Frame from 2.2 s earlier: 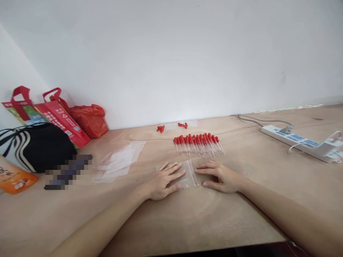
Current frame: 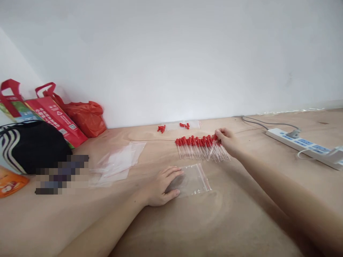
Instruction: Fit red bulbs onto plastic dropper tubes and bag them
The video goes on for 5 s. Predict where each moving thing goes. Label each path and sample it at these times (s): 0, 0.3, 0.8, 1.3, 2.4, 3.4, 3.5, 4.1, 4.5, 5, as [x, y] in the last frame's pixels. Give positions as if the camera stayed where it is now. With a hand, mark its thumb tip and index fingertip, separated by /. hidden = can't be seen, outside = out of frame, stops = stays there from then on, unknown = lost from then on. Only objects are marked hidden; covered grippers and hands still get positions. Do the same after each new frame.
red-bulb plastic dropper: [212, 147] [215, 164] [194, 176] [192, 182] stops
red-bulb plastic dropper: hidden hidden hidden hidden [219, 149] [193, 174] [191, 174] [191, 178] stops
red-bulb plastic dropper: hidden hidden hidden hidden hidden hidden hidden hidden [214, 145] [224, 137]
left hand: [178, 192]/[185, 174] [178, 192]/[185, 173] [181, 191]/[185, 172] [183, 191]/[185, 180] [177, 190]/[171, 187] [179, 189]/[182, 175] [178, 189]/[182, 175] [178, 190]/[175, 184] [177, 190]/[176, 183] [179, 190]/[181, 178]
right hand: [213, 131]/[214, 136] [223, 147]/[223, 153] [206, 172]/[208, 168] [204, 168]/[206, 163] [223, 133]/[224, 137] [202, 169]/[202, 168] [200, 167]/[201, 168] [215, 141]/[214, 143] [208, 134]/[207, 136] [231, 129]/[230, 132]

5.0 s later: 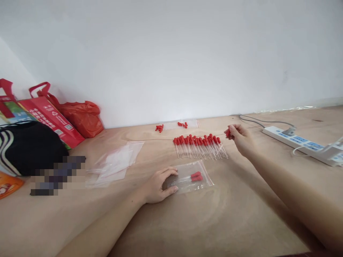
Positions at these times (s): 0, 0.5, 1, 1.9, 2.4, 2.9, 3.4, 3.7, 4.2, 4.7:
red-bulb plastic dropper: [221, 136] [213, 158] [190, 171] [186, 174] stops
red-bulb plastic dropper: hidden hidden hidden [215, 143] [220, 149] [210, 157] [208, 157] [204, 162] [191, 170] [185, 171]
left hand: [176, 189]/[179, 177] [176, 188]/[180, 175] [176, 188]/[180, 172] [176, 189]/[178, 177] [176, 188]/[179, 175] [176, 188]/[180, 174] [176, 188]/[179, 172] [176, 187]/[179, 171] [176, 188]/[179, 172] [176, 187]/[173, 180]
right hand: [228, 127]/[227, 131] [222, 147]/[222, 152] [199, 166]/[200, 166] [209, 135]/[210, 136] [226, 133]/[228, 137] [221, 144]/[223, 148] [218, 146]/[221, 151] [213, 150]/[215, 154] [197, 166]/[199, 164] [207, 148]/[207, 150]

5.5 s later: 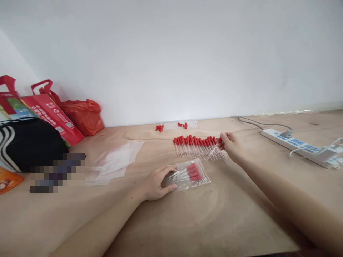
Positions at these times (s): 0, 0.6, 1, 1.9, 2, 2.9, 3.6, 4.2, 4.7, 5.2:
clear zip bag: [187, 176] [187, 175] [187, 176] [187, 175] [186, 175] [186, 173] [154, 151] stops
clear zip bag: hidden hidden hidden hidden hidden hidden hidden [109, 162] [108, 161] [162, 168]
red-bulb plastic dropper: [214, 149] [204, 159] [195, 165] [185, 169] hidden hidden hidden hidden hidden hidden
left hand: [174, 186]/[178, 174] [175, 186]/[178, 173] [175, 186]/[178, 172] [175, 186]/[179, 172] [176, 185]/[179, 172] [190, 187]/[203, 184] [167, 150]/[165, 146] [124, 157]/[117, 158] [121, 158]/[120, 160] [162, 175]/[164, 179]
right hand: [219, 133]/[220, 137] [213, 147]/[216, 152] [205, 157]/[208, 159] [195, 165]/[194, 168] [196, 165]/[194, 167] [204, 161]/[205, 158] [207, 160]/[206, 157] stops

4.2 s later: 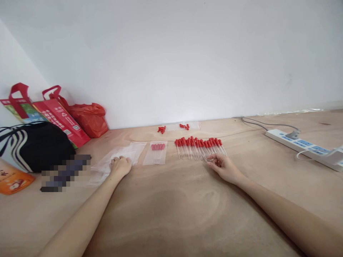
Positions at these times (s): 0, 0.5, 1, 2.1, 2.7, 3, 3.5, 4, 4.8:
clear zip bag: [114, 163] [112, 162] [164, 170] [187, 186] [190, 183] stops
red-bulb plastic dropper: hidden hidden hidden hidden hidden [215, 147] [220, 145] [210, 165] [192, 184]
left hand: [127, 158]/[121, 159] [124, 159]/[124, 161] [163, 176]/[165, 181] [184, 204]/[190, 174] [183, 194]/[187, 175] [182, 195]/[186, 177] [181, 194]/[185, 179] [182, 197]/[185, 175] [183, 193]/[186, 175]
right hand: [208, 163]/[207, 160] [208, 163]/[207, 160] [209, 161]/[208, 159] [210, 213]/[195, 197] [212, 144]/[212, 147] [211, 139]/[209, 138] [221, 133]/[223, 134] [217, 152]/[220, 154] [206, 172]/[204, 174]

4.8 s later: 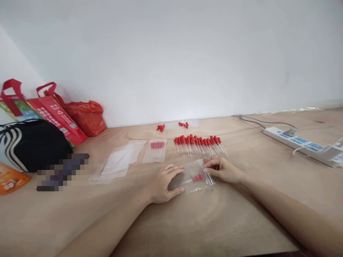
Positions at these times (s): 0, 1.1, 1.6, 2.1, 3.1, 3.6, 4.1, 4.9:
red-bulb plastic dropper: hidden [222, 150] [201, 166] [190, 177] stops
red-bulb plastic dropper: hidden hidden hidden hidden [213, 146] [215, 158] [193, 171] [187, 173]
left hand: [183, 190]/[185, 172] [178, 191]/[184, 178] [177, 192]/[184, 174] [178, 192]/[184, 175] [177, 193]/[184, 178] [177, 193]/[183, 174] [177, 193]/[183, 172] [176, 192]/[174, 185]
right hand: [205, 169]/[204, 172] [227, 134]/[228, 136] [210, 156]/[211, 157] [204, 168]/[204, 173] [209, 138]/[210, 136] [220, 149]/[221, 148] [202, 168]/[204, 165] [218, 139]/[219, 140]

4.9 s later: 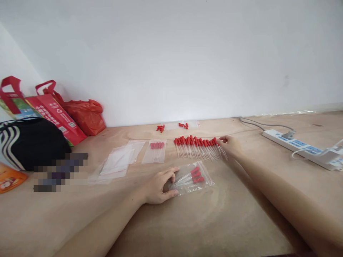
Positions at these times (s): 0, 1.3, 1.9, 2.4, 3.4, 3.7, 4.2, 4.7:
red-bulb plastic dropper: [222, 148] [202, 167] [192, 173] [188, 177] [188, 177] [188, 177] [188, 177] hidden
red-bulb plastic dropper: hidden hidden [222, 148] [222, 148] [230, 143] [218, 162] [209, 172] [198, 180]
left hand: [176, 193]/[174, 186] [176, 192]/[182, 175] stops
right hand: [218, 141]/[218, 141] [211, 156]/[215, 158] [199, 170]/[201, 170] [206, 160]/[206, 164] [227, 132]/[226, 135] [223, 149]/[224, 149] [215, 164]/[219, 164] [207, 174]/[206, 175]

